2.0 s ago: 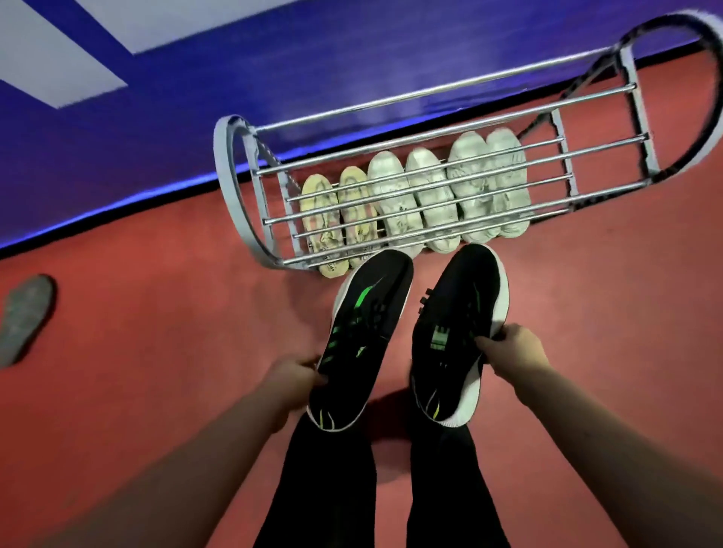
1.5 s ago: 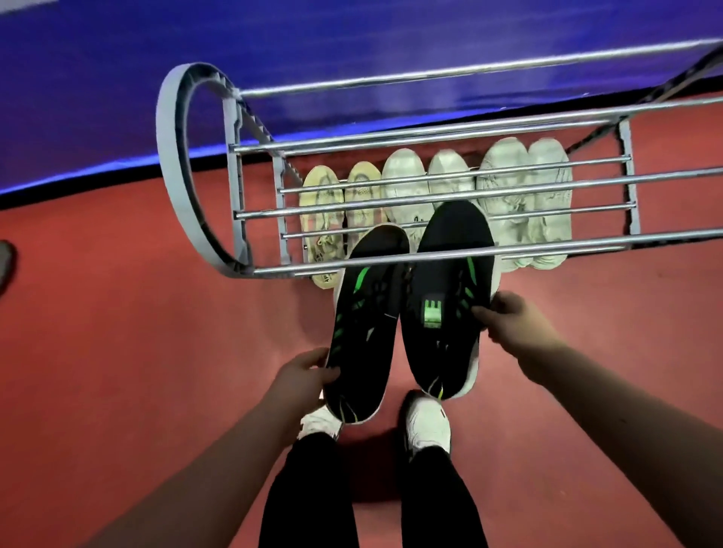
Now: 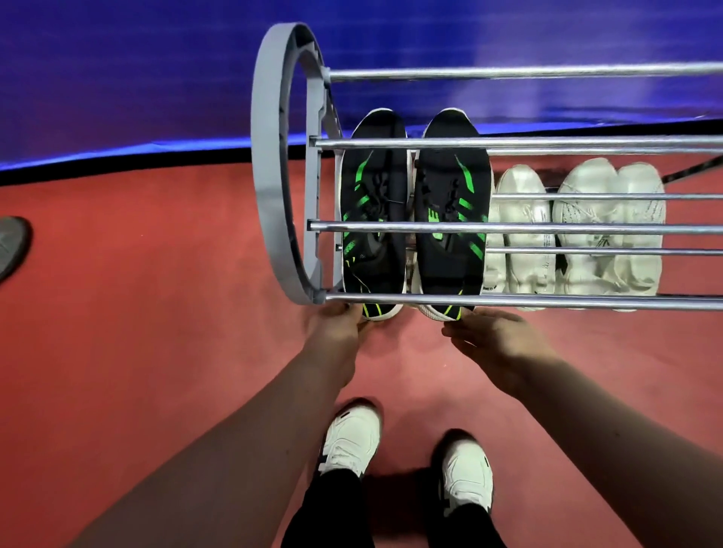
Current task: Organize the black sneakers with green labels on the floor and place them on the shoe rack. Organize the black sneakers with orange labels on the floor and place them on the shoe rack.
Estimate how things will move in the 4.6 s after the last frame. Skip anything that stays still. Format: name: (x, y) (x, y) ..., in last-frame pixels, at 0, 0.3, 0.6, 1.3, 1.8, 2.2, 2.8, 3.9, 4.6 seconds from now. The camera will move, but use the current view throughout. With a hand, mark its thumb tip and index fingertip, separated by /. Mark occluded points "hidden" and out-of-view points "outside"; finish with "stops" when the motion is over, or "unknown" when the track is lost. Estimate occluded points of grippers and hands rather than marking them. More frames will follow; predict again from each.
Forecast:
black sneaker with green stripes: (375, 212) (374, 212) (375, 212) (374, 213) (374, 213) (379, 228) (379, 228) hidden hidden
left hand: (360, 302)/(362, 296) (365, 305)/(371, 302) (361, 305)/(369, 307) (359, 302)/(367, 310) (359, 304)/(366, 308) (364, 312)/(366, 321) (275, 409)/(281, 416) outside outside
right hand: (459, 314)/(453, 317) (449, 315)/(444, 314) (447, 314)/(439, 308) (458, 331)/(449, 311) (457, 324)/(449, 313) (458, 327)/(457, 337) (379, 399)/(387, 409) outside outside

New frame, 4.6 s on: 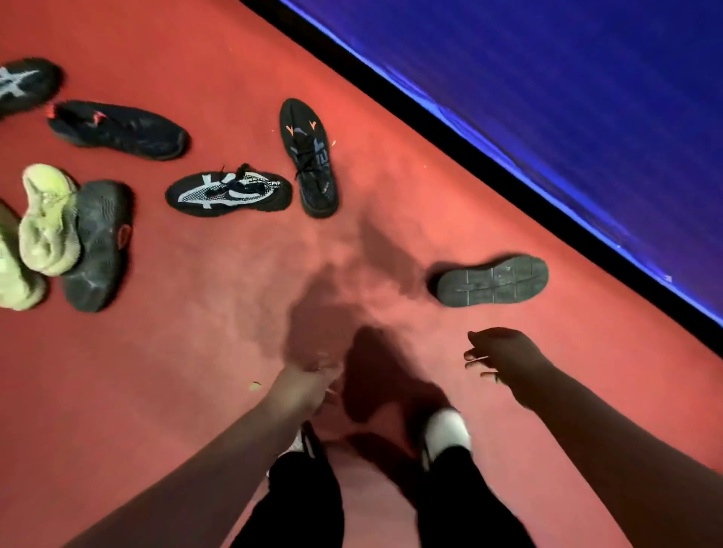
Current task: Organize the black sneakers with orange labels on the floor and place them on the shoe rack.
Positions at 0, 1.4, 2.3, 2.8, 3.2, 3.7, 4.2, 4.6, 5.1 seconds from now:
black sneaker with orange marks: (308, 157) (309, 160) (310, 165) (310, 163) (318, 166) (349, 288) outside hidden hidden
black sneaker with orange marks: (491, 281) (491, 281) (394, 207) (394, 207) (395, 211) (422, 339) outside hidden hidden
left hand: (340, 366)/(341, 369) (320, 174)/(318, 185) (312, 186)/(306, 197) (313, 198)/(308, 197) (330, 202)/(324, 200) (330, 347)/(334, 339) unknown
right hand: (466, 335)/(469, 345) (426, 262)/(418, 274) (411, 224)/(408, 239) (387, 238)/(404, 240) (392, 246)/(396, 245) (442, 359)/(441, 366) unknown

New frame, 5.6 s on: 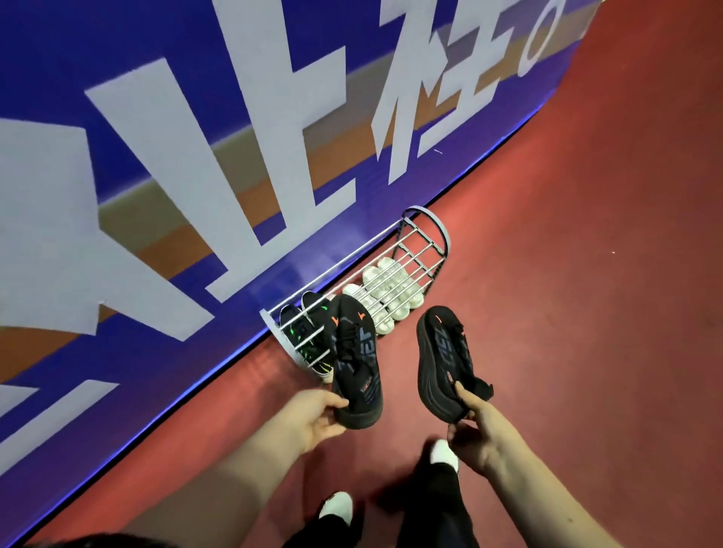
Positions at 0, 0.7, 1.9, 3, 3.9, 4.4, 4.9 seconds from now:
black sneaker with orange marks: (354, 360) (363, 286) (379, 274) (395, 288) (424, 323) (390, 292) (371, 286)
black sneaker with orange marks: (447, 364) (423, 265) (343, 292) (364, 313) (398, 349) (366, 313) (352, 304)
left hand: (347, 412)/(351, 398) (368, 316)/(367, 307) (352, 363)/(357, 365) (373, 350)/(371, 345) (412, 392)/(407, 387) (378, 343)/(375, 340) (366, 335)/(368, 332)
right hand: (447, 384)/(450, 401) (434, 282)/(429, 293) (359, 314)/(363, 317) (419, 312)/(417, 320) (454, 342)/(451, 344) (411, 310)/(411, 311) (394, 312)/(391, 310)

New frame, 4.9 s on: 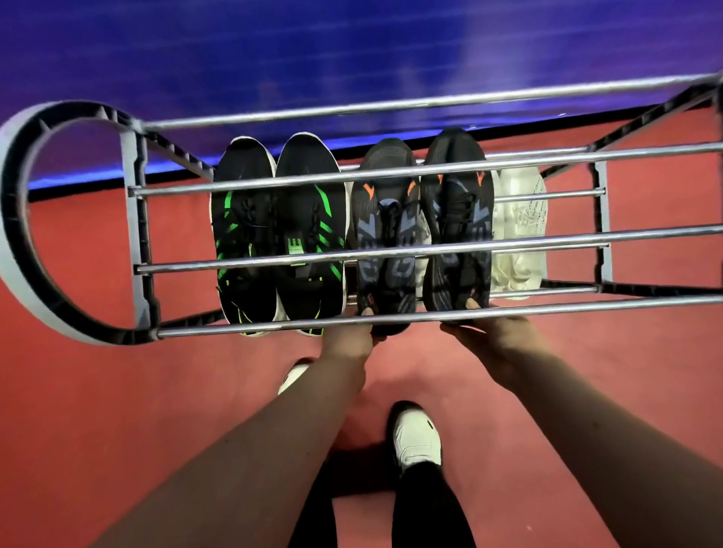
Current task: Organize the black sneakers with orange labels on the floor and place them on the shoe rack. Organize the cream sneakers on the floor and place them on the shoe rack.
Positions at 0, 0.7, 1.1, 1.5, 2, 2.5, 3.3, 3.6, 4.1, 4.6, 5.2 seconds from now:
left hand: (371, 314)/(377, 313) (366, 334)/(368, 321) (314, 415)/(322, 419) (152, 482)/(156, 494) outside outside outside outside outside outside outside
right hand: (461, 316)/(458, 305) (453, 334)/(456, 310) (442, 402)/(444, 399) (266, 450)/(268, 452) outside outside outside outside outside outside unknown

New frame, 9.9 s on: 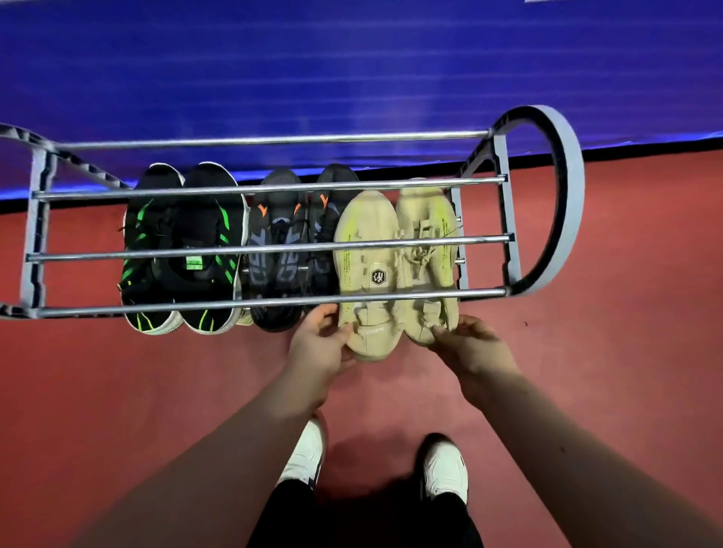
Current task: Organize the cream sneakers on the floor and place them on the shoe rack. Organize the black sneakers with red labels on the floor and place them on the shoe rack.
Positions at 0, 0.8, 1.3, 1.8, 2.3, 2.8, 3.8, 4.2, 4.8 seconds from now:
cream sneaker with black round logo: (368, 275) (386, 249) (386, 249) (386, 249) hidden hidden hidden hidden hidden
cream sneaker with loose laces: (427, 261) (452, 236) (452, 236) (452, 236) hidden hidden hidden hidden hidden
left hand: (352, 324)/(345, 306) (368, 326)/(371, 315) (233, 437)/(241, 433) unknown
right hand: (430, 332)/(443, 323) (434, 338)/(438, 334) (381, 409)/(386, 413) unknown

